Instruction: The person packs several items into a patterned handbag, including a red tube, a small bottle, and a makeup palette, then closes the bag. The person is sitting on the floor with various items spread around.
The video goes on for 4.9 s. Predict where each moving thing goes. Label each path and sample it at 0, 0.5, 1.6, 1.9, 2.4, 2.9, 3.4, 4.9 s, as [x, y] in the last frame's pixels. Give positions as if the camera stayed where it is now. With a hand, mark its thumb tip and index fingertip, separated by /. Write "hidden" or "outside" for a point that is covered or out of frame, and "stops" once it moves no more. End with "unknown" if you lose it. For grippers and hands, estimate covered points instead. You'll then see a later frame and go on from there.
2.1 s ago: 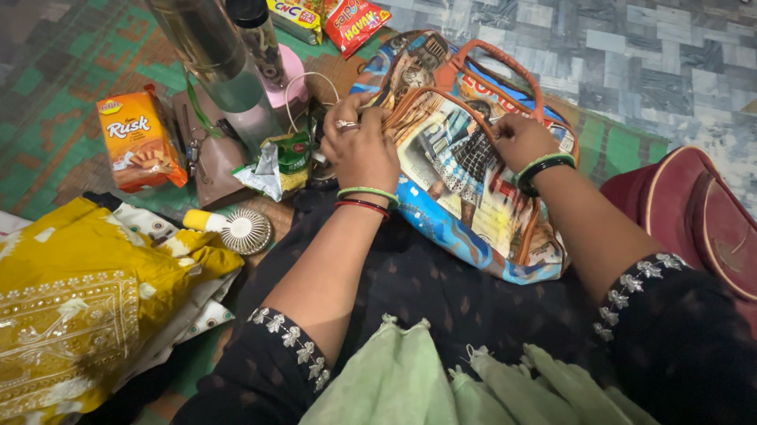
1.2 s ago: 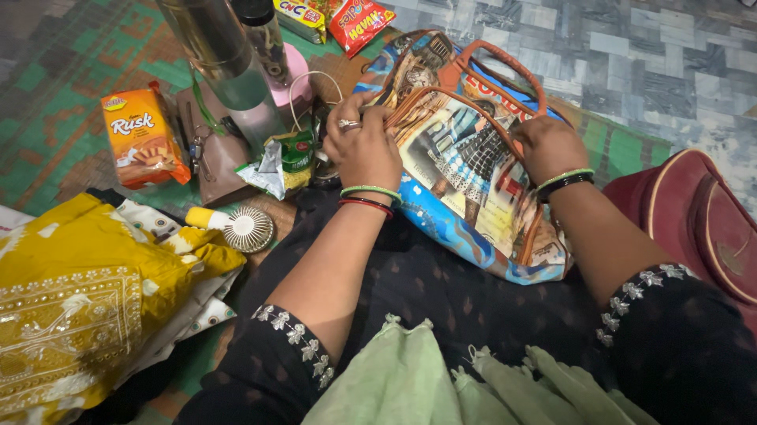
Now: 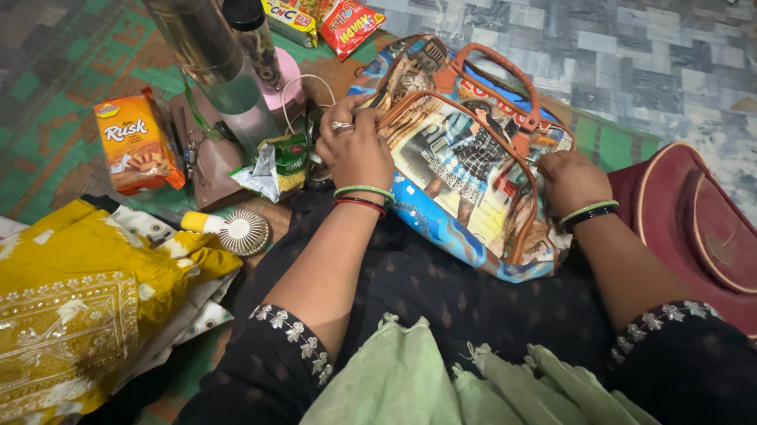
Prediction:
left hand: [382, 139]/[380, 116] [412, 139]/[413, 108] [512, 160]/[527, 139] [509, 158]/[522, 143] [500, 146]/[519, 140] [518, 152]/[529, 139] [521, 144]/[518, 136] [471, 134]/[469, 126]
right hand: [547, 170]/[540, 168] [557, 155]/[560, 152] [552, 149]/[556, 139] [551, 152]/[550, 142] [562, 159]/[560, 152] [573, 155]/[574, 150] [566, 152]/[568, 151] [524, 281]/[514, 270]

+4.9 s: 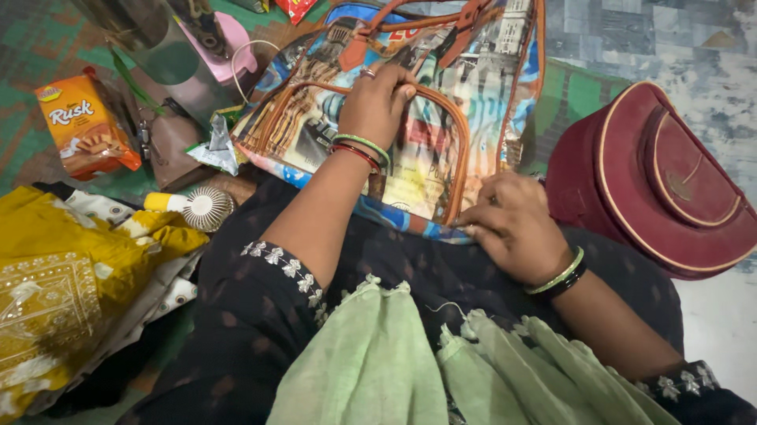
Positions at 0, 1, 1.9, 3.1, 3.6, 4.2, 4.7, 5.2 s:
patterned handbag with orange handles: [402, 116] [395, 117] [391, 115] [463, 97] [442, 99] [426, 97] stops
left hand: [412, 88]/[410, 80] [394, 112]/[391, 107] [433, 218]/[434, 171] [351, 113]/[351, 93] [335, 128]/[348, 119] [446, 196]/[434, 168] [433, 187]/[438, 172] [441, 203]/[444, 173]
right hand: [475, 233]/[463, 223] [483, 129]/[502, 87] [522, 142]/[525, 129] [570, 102]/[583, 79] [520, 156]/[520, 132] [491, 175]/[492, 147] [470, 187]/[471, 163] [468, 189]/[470, 164]

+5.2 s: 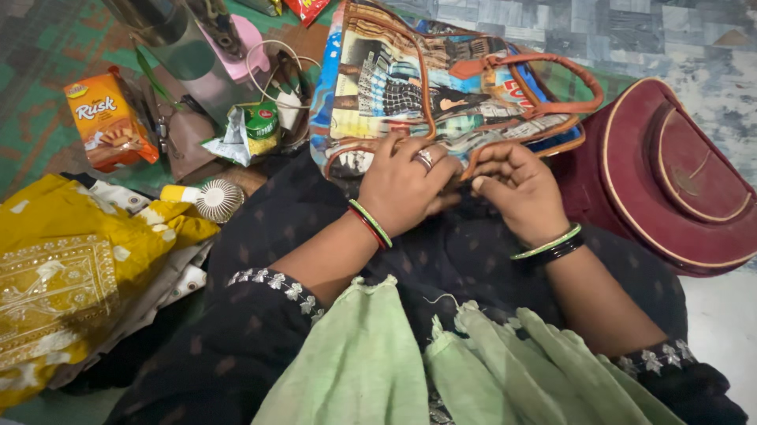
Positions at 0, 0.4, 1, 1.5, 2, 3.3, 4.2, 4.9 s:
patterned handbag with orange handles: [433, 97] [432, 99] [429, 102] [423, 103] [417, 106] [398, 117] [391, 111] [390, 113]
left hand: [450, 196]/[452, 167] [451, 191]/[451, 176] [445, 194]/[445, 184] [428, 183]/[423, 175] [449, 208]/[443, 175] [470, 211]/[463, 202] [437, 210]/[422, 207] [437, 216]/[426, 200]
right hand: [476, 184]/[479, 159] [470, 184]/[487, 166] [530, 152]/[553, 143] [549, 140]/[580, 132] [521, 163]/[545, 159] [508, 192]/[533, 191] [503, 207]/[509, 145] [458, 217]/[464, 194]

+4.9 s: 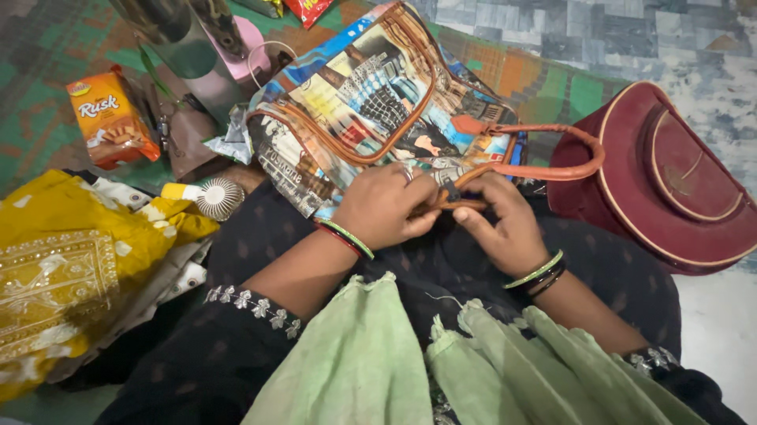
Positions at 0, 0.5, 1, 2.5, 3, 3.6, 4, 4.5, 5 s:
patterned handbag with orange handles: [388, 113] [385, 112] [386, 115] [393, 123] [391, 122] [390, 121] [417, 104] [425, 102] [424, 108]
left hand: [436, 215]/[425, 199] [440, 216]/[428, 205] [441, 216]/[426, 202] [452, 205]/[446, 197] [446, 208]/[440, 200] [437, 214]/[453, 170] [420, 179]/[453, 153] [403, 145]/[433, 135] [425, 192]/[443, 155]
right hand: [456, 216]/[462, 193] [453, 208]/[467, 192] [461, 203]/[470, 197] [491, 206]/[502, 206] [546, 177]/[558, 182] [536, 174]/[548, 179] [547, 170]/[560, 174] [526, 179]/[535, 183] [525, 186]/[533, 190]

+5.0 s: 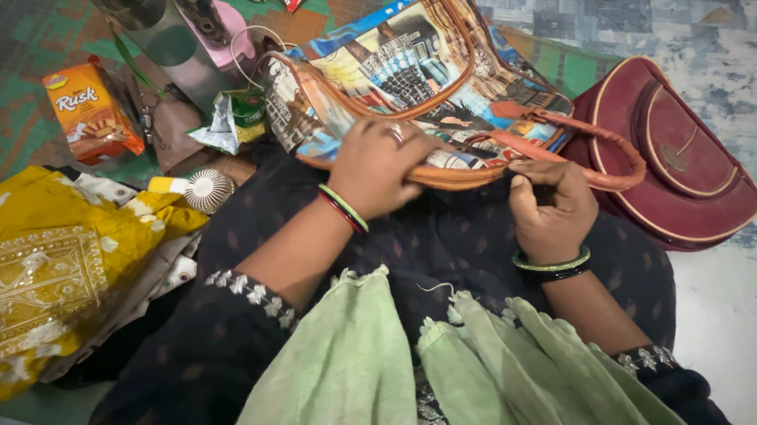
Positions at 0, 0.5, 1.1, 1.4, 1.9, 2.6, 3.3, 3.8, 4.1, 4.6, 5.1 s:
patterned handbag with orange handles: [416, 94] [411, 98] [410, 100] [410, 100] [419, 100] [423, 100] [465, 100] [457, 115] [439, 123] [424, 130] [417, 134]
left hand: [418, 182]/[436, 144] [464, 189]/[477, 170] [448, 185]/[467, 169] [438, 189]/[455, 173] [403, 179]/[421, 163] [374, 181]/[395, 161] [329, 127]/[326, 119] [335, 149]/[309, 105] [431, 201]/[423, 141] [436, 206]/[430, 186] [430, 195]/[423, 176]
right hand: [520, 175]/[529, 180] [510, 179]/[518, 179] [529, 160]/[541, 168] [536, 157]/[547, 166] [593, 134]/[607, 135] [615, 127]/[640, 107] [672, 91]/[705, 76] [611, 138]/[633, 150] [555, 173]/[572, 167] [541, 179]/[559, 164] [572, 160]/[600, 169]

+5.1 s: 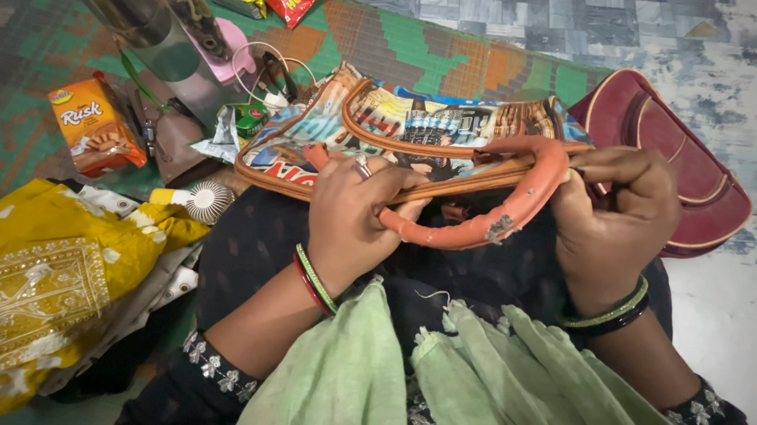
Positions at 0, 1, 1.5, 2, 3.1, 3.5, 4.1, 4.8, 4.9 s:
left hand: [424, 202]/[417, 184] [424, 204]/[418, 186] [424, 210]/[418, 194] [420, 205]/[417, 189] [417, 205]/[412, 181] [419, 205]/[414, 189] [425, 210]/[424, 194] [431, 217]/[428, 200] [430, 216]/[425, 198]
right hand: [562, 167]/[589, 175] [529, 169]/[539, 162] [523, 167]/[509, 160] [476, 207]/[494, 183] [547, 177]/[556, 174] [551, 175]/[548, 174] [484, 207]/[503, 193] [507, 195]/[516, 181] [522, 192]/[525, 182]

